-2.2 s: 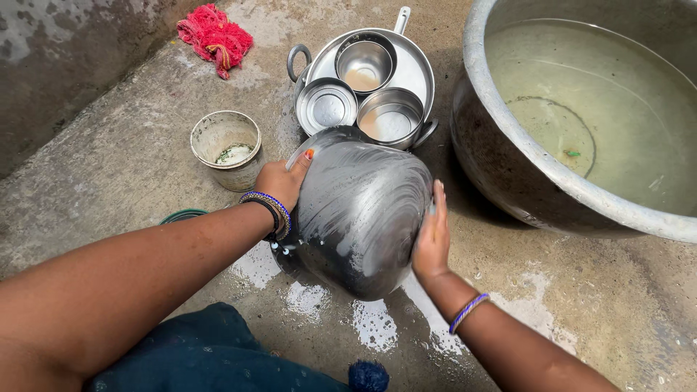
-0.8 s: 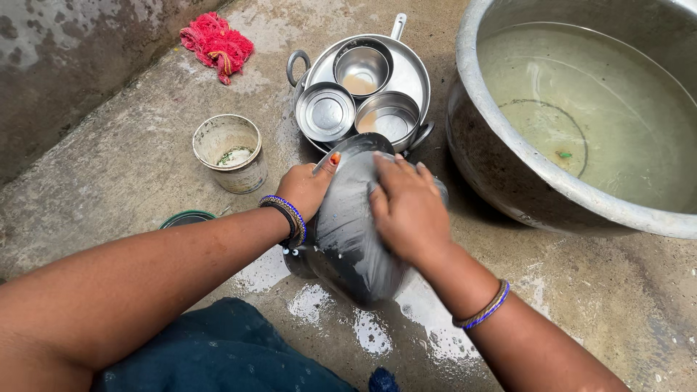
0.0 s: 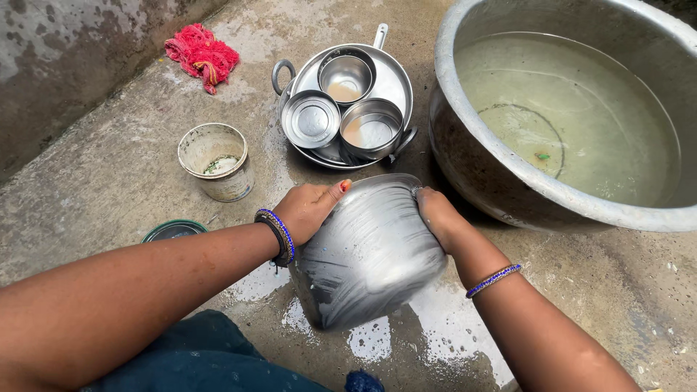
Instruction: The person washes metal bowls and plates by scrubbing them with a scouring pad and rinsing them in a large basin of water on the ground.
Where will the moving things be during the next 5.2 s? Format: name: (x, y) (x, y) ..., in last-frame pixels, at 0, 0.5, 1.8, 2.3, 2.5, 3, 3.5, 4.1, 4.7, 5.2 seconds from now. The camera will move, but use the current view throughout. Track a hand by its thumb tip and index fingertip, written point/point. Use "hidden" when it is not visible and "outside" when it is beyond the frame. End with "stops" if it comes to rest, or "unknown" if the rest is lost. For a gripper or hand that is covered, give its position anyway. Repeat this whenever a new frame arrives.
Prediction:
aluminium cooking pot: (367, 250) (365, 252) (401, 226) (369, 241) (394, 227) (369, 238) (372, 240) (366, 246) (370, 251) (399, 222)
steel wool scouring pad: (417, 194) (411, 188) hidden hidden hidden hidden (423, 201) (393, 191) (414, 195) hidden
left hand: (346, 182)/(330, 210) (342, 193)/(327, 211) (361, 192)/(359, 217) (363, 194)/(355, 219) (365, 190)/(354, 223) (357, 195)/(351, 220) (345, 201)/(345, 219) (344, 209)/(347, 222) (397, 191)/(373, 193) (379, 186)/(357, 204)
right hand: (416, 183)/(409, 190) (411, 188)/(408, 175) (352, 238)/(380, 193) (406, 206)/(419, 180) (339, 286)/(335, 241) (406, 218)/(412, 190) (429, 197)/(417, 191) (393, 191)/(420, 153) (422, 191)/(424, 188) (364, 248)/(369, 213)

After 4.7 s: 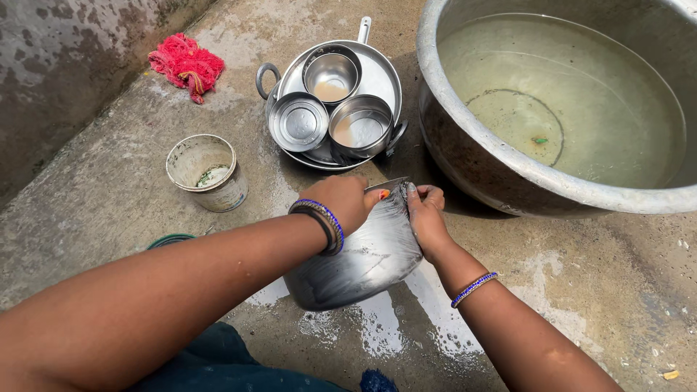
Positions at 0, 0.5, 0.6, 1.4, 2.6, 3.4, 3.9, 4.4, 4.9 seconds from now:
aluminium cooking pot: (362, 253) (388, 222) (395, 220) (387, 215) (391, 210) (347, 239) (387, 216) (346, 240) (353, 239)
steel wool scouring pad: (405, 193) hidden hidden hidden (352, 208) (381, 175) (391, 184) (401, 191) (372, 202)
left hand: (384, 192)/(361, 195) (365, 188)/(346, 207) (379, 181)/(359, 201) (337, 186)/(335, 204) (361, 172)/(351, 203) (338, 191)/(325, 209) (337, 190)/(326, 215) (326, 203)/(305, 206) (368, 187)/(349, 203)
right hand: (413, 188)/(415, 186) (355, 250)/(357, 216) (338, 272)/(329, 240) (348, 224)/(356, 185) (341, 237)/(350, 214) (383, 188)/(400, 165) (327, 236)/(342, 191) (404, 191)/(388, 190) (374, 203)/(388, 175)

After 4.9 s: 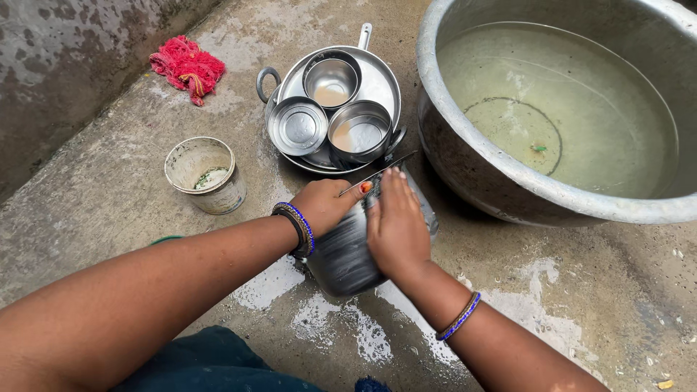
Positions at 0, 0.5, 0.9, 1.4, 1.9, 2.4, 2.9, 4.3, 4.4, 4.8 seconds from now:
aluminium cooking pot: (353, 237) (359, 244) (379, 218) (354, 237) (327, 215) (326, 214) (336, 208) (370, 255) (365, 255) (359, 217)
steel wool scouring pad: (372, 200) (378, 190) (382, 182) (387, 173) (356, 190) (345, 225) (333, 261) (398, 174) (391, 173) (312, 261)
left hand: (368, 185)/(349, 201) (356, 184)/(341, 212) (352, 172)/(341, 204) (345, 185)/(326, 206) (303, 158)/(293, 177) (299, 164)/(291, 178) (293, 162)/(281, 183) (353, 200)/(340, 226) (356, 197)/(341, 225) (314, 158)/(312, 195)
right hand: (374, 201)/(388, 173) (408, 179)/(400, 182) (315, 262)/(319, 224) (395, 183)/(396, 167) (361, 191)/(357, 179) (345, 224)/(340, 196) (335, 263)/(332, 228) (393, 178)/(396, 181) (389, 177)/(395, 174) (327, 294)/(314, 265)

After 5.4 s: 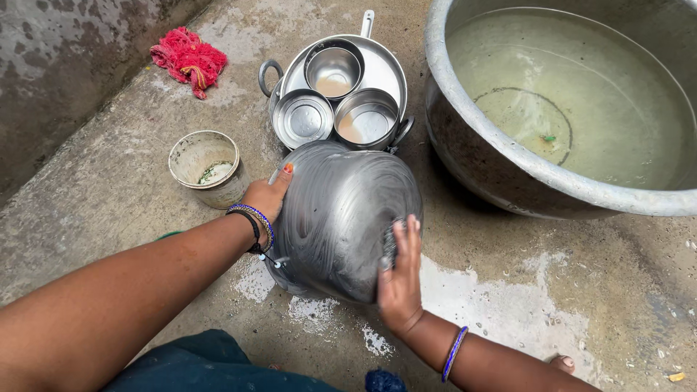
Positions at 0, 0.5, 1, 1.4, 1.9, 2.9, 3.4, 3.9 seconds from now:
aluminium cooking pot: (342, 222) (341, 227) (353, 230) (376, 268) (363, 254) (370, 252) (382, 255) (378, 261)
steel wool scouring pad: (391, 244) (408, 234) hidden hidden hidden (329, 296) (342, 257) (354, 224)
left hand: (290, 167)/(282, 193) (286, 173)/(286, 192) (297, 175)/(298, 206) (375, 231)/(353, 227) (350, 217)/(338, 213) (335, 208)/(353, 174) (336, 214)/(348, 180) (333, 221)/(345, 191)
right hand: (392, 250)/(407, 213) (400, 246)/(414, 216) (424, 236)/(395, 239) (438, 219)/(415, 222) (433, 218)/(427, 227) (331, 284)/(335, 269) (319, 267)/(316, 251) (340, 254)/(333, 239)

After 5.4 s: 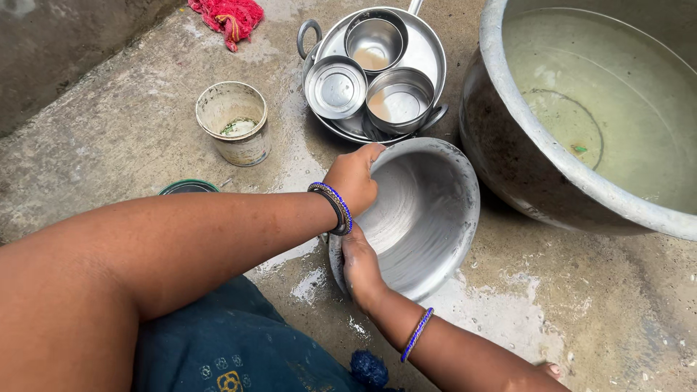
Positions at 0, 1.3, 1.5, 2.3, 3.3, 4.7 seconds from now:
aluminium cooking pot: (405, 220) (402, 217) (394, 217) (398, 205) (399, 216) (388, 211)
steel wool scouring pad: hidden (413, 142) (454, 160) hidden (343, 186) (191, 199)
left hand: (369, 174)/(386, 147) (370, 167)/(385, 140) (357, 170)/(372, 141) (355, 162)/(369, 138) (326, 138)/(358, 156) (134, 189)/(124, 199)
right hand: (346, 239)/(333, 227) (423, 161)/(419, 118) (440, 168)/(469, 128) (342, 216)/(336, 213) (343, 186)/(343, 187) (208, 191)/(207, 191)

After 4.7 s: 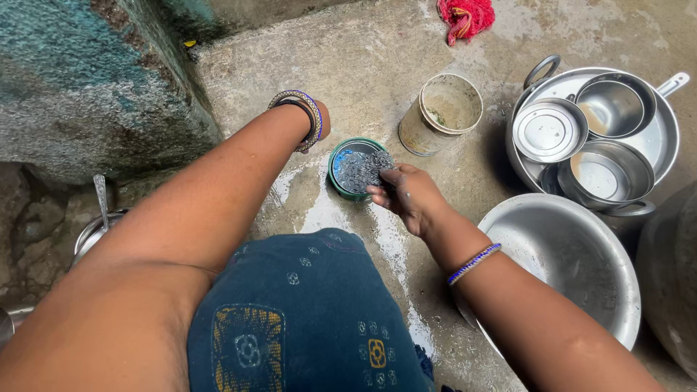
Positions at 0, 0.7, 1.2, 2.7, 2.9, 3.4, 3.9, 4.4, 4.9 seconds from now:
stained white plastic tub: (442, 113) (442, 113) (460, 103) outside outside outside outside outside outside
left hand: (325, 135)/(311, 138) (392, 79)/(373, 102) (431, 100)/(426, 114) (569, 301)/(560, 284) (577, 287)/(561, 277) (493, 250)/(506, 246) (472, 265)/(486, 265) (487, 278)/(496, 276) (498, 282)/(507, 273)
right hand: (386, 173)/(381, 172) (463, 152)/(465, 148) (513, 155)/(504, 162) outside outside outside outside outside outside

